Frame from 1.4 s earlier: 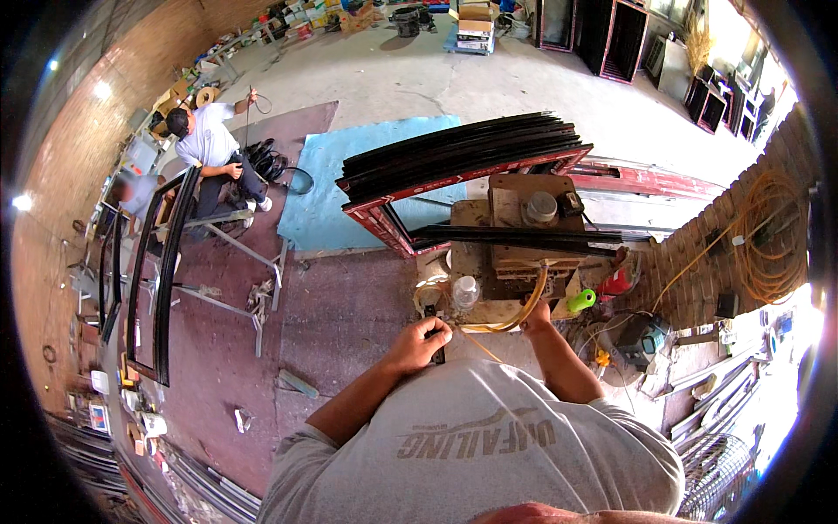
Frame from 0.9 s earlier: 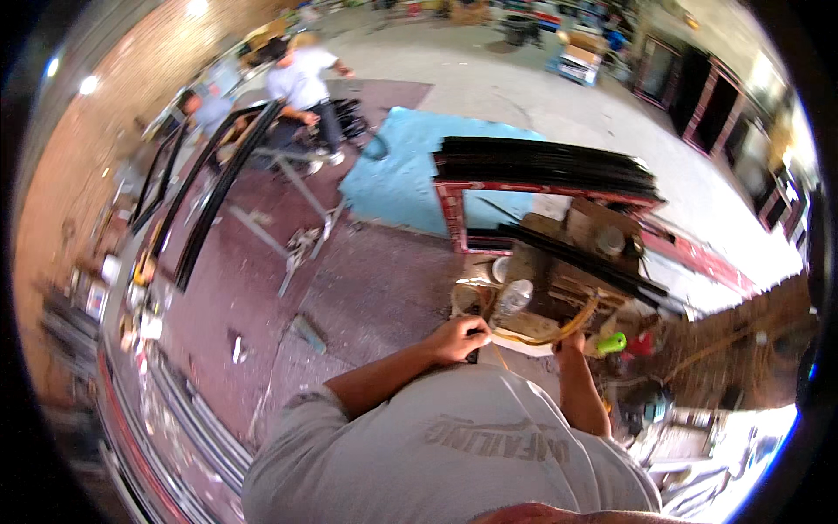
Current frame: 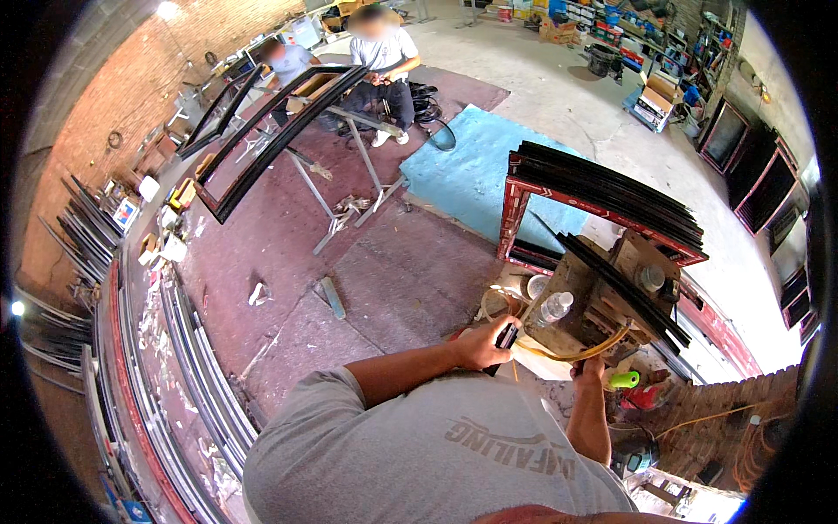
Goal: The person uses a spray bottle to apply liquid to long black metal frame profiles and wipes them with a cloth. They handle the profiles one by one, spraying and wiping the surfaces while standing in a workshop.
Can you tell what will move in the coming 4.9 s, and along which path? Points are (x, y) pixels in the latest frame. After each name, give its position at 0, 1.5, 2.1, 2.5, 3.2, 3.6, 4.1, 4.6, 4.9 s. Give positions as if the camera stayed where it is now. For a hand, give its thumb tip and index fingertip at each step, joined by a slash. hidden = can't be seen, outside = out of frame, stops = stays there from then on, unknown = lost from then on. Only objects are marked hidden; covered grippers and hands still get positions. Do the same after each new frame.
bunch of short black profile pieces: (503, 343) (494, 350) (486, 351) (487, 353) (496, 349) (496, 342) (511, 335) (519, 329) (517, 330)
short black profile piece: hidden hidden (582, 357) (564, 359) hidden hidden hidden hidden hidden
left hand: (508, 354)/(517, 321) (510, 348)/(511, 334) (501, 347)/(505, 332) (503, 347)/(506, 333) (510, 346)/(512, 333) (510, 340)/(512, 327) (525, 332)/(527, 318) (534, 328)/(537, 314) (530, 327)/(535, 315)
right hand: (594, 347)/(587, 354) (524, 420)/(526, 422) (579, 362)/(574, 362) (576, 352)/(571, 351) (586, 353)/(582, 350) stops

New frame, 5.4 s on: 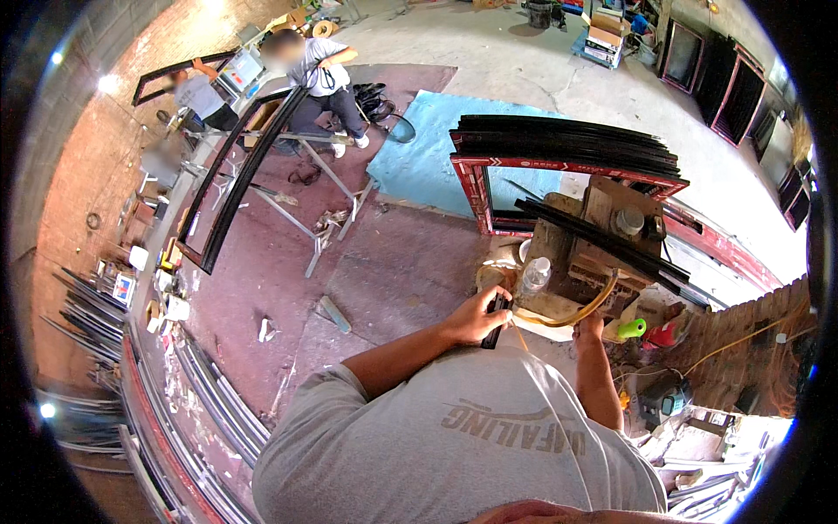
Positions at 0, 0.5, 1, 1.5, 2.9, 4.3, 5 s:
bundle of long black profiles: (602, 240) (602, 240) (602, 240) (602, 240) (602, 240) (602, 240) (628, 271)
bunch of short black profile pieces: (495, 320) (479, 344) (479, 351) (479, 356) (550, 297) (613, 198) (613, 197)
short black profile piece: hidden hidden (581, 305) (583, 303) (553, 316) hidden hidden
left hand: (509, 315)/(509, 302) (492, 332)/(494, 319) (488, 341)/(490, 327) (487, 344)/(489, 329) (550, 304)/(550, 310) (589, 215)/(584, 196) (567, 257)/(564, 231)
right hand: (584, 308)/(580, 310) (580, 303)/(575, 309) (579, 301)/(572, 304) (581, 300)/(574, 303) (537, 313)/(541, 315) (605, 354)/(602, 358) (593, 345)/(593, 344)

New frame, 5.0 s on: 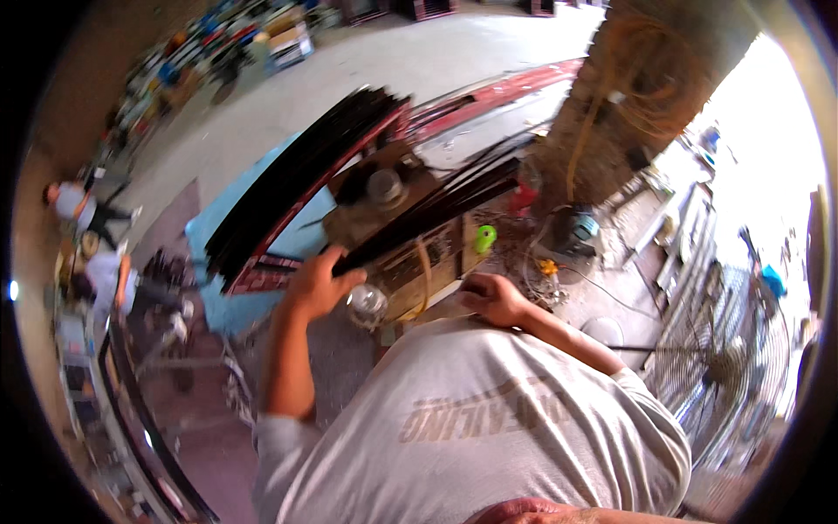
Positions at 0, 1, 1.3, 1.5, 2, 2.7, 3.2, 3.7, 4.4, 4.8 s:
bundle of long black profiles: (426, 217) (437, 255) (369, 241) (331, 282) (322, 314) (330, 320) (334, 312) (304, 296) (281, 289) (293, 307)
long black profile strip: hidden (486, 273) (554, 242) (479, 275) (462, 301) (474, 293) (472, 310) (461, 310) (477, 301) (469, 311)
left hand: (363, 275)/(343, 256) (392, 350)/(385, 348) (377, 364)/(371, 360) (372, 384)/(371, 375) (382, 409)/(378, 407) (394, 413)/(392, 416) (394, 407)/(392, 410) (356, 395)/(353, 396) (317, 387)/(309, 383) (343, 394)/(339, 397)
right hand: (460, 299)/(461, 295) (462, 297)/(456, 293) (543, 262)/(536, 258) (509, 291)/(508, 292) (472, 305)/(475, 312) (480, 298)/(482, 305) (468, 307)/(469, 315) (462, 310)/(461, 319) (469, 298)/(472, 302) (462, 302)/(462, 312)

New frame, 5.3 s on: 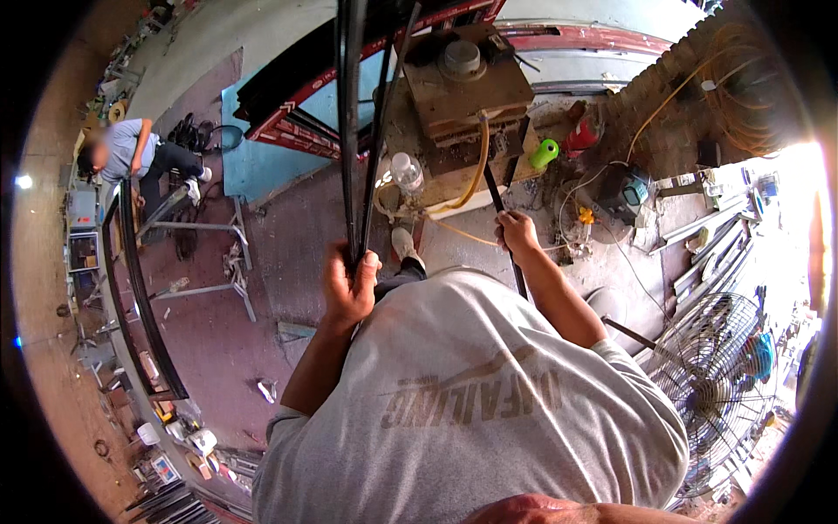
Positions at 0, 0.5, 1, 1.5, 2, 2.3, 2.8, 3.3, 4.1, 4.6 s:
bundle of long black profiles: (357, 131) (407, 112) (407, 112) (392, 141) (375, 158) (377, 164) (398, 171) (390, 165) (409, 175) (416, 177)
long black profile strip: (504, 223) (507, 217) (512, 213) (513, 236) (502, 231) (502, 228) (503, 230) (502, 228) (498, 232) (514, 253)
left hand: (371, 257)/(363, 254) (375, 235)/(363, 223) (370, 233)/(358, 222) (364, 249)/(356, 239) (359, 263)/(348, 260) (364, 271)/(352, 267) (372, 275)/(363, 271) (377, 282)/(359, 272) (386, 289)/(369, 278) (395, 293)/(379, 280)
right hand: (501, 212)/(498, 223) (506, 211)/(505, 221) (506, 194)/(505, 202) (506, 197)/(497, 199) (492, 196)/(490, 206) (493, 196)/(490, 207) (492, 196)/(490, 207) (493, 196)/(490, 208) (490, 198)/(488, 211) (515, 253)/(508, 258)

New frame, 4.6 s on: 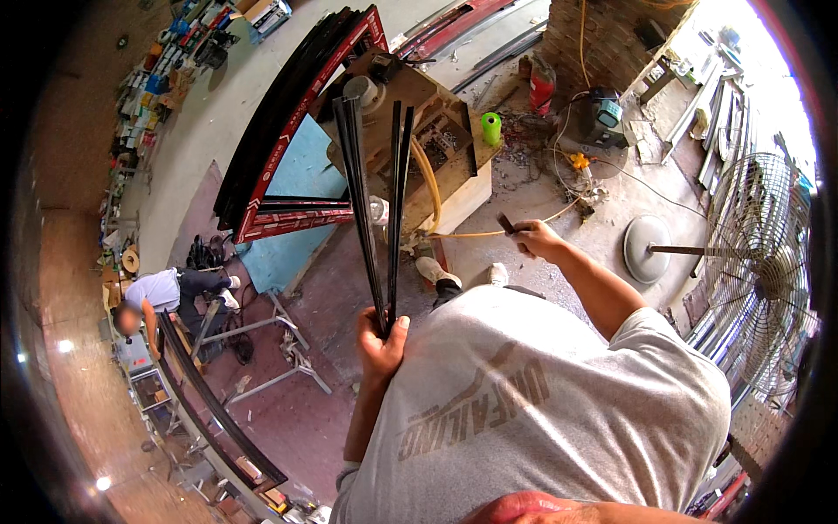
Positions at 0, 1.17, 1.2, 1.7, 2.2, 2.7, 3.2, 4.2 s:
bundle of long black profiles: (377, 212) (363, 224) (361, 223) (369, 220) (379, 213) (382, 191) (376, 178) (389, 189)
long black profile strip: (515, 233) (493, 219) (492, 215) (478, 202) (469, 193) (496, 222) (488, 216) (495, 222)
left hand: (404, 320)/(387, 314) (400, 324)/(385, 320) (399, 323)/(385, 319) (398, 321)/(384, 317) (394, 311)/(381, 309) (386, 292)/(371, 288) (372, 280)/(359, 277) (390, 296)/(375, 292)
right hand: (515, 233)/(511, 241) (492, 216)/(499, 231) (490, 212)/(496, 228) (471, 198)/(479, 211) (463, 187)/(470, 201) (470, 187)/(475, 200) (470, 189)/(474, 201) (476, 197)/(480, 209)

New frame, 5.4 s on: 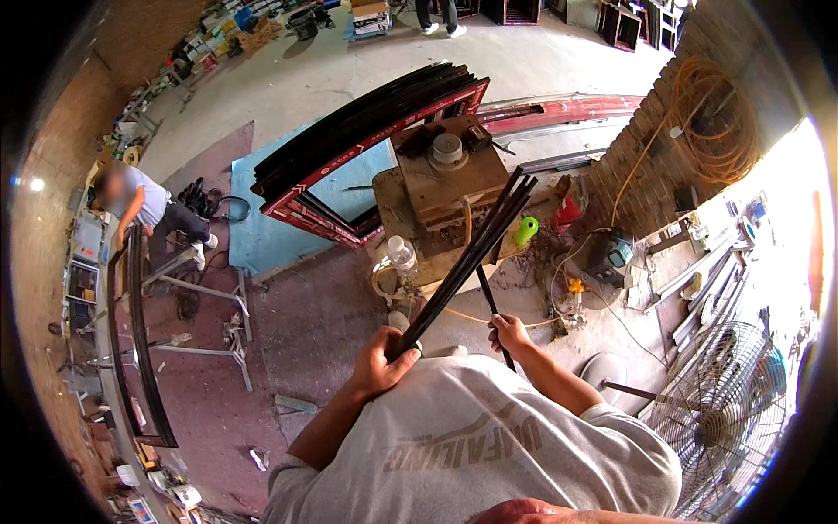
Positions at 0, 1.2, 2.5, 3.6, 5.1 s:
bundle of long black profiles: (465, 266) (409, 243) (416, 245) (387, 248) (382, 243)
long black profile strip: (496, 318) (461, 218) (466, 177) stops
long black profile strip: hidden hidden (443, 235) (565, 249) (488, 303)
left hand: (417, 353)/(404, 341) (394, 352)/(380, 345) (394, 351)/(390, 348) (381, 349)/(375, 352) (377, 341)/(371, 348)
right hand: (495, 316)/(491, 328) (454, 233)/(452, 232) (425, 303)/(424, 300) (559, 258)/(545, 263) (479, 284)/(481, 303)

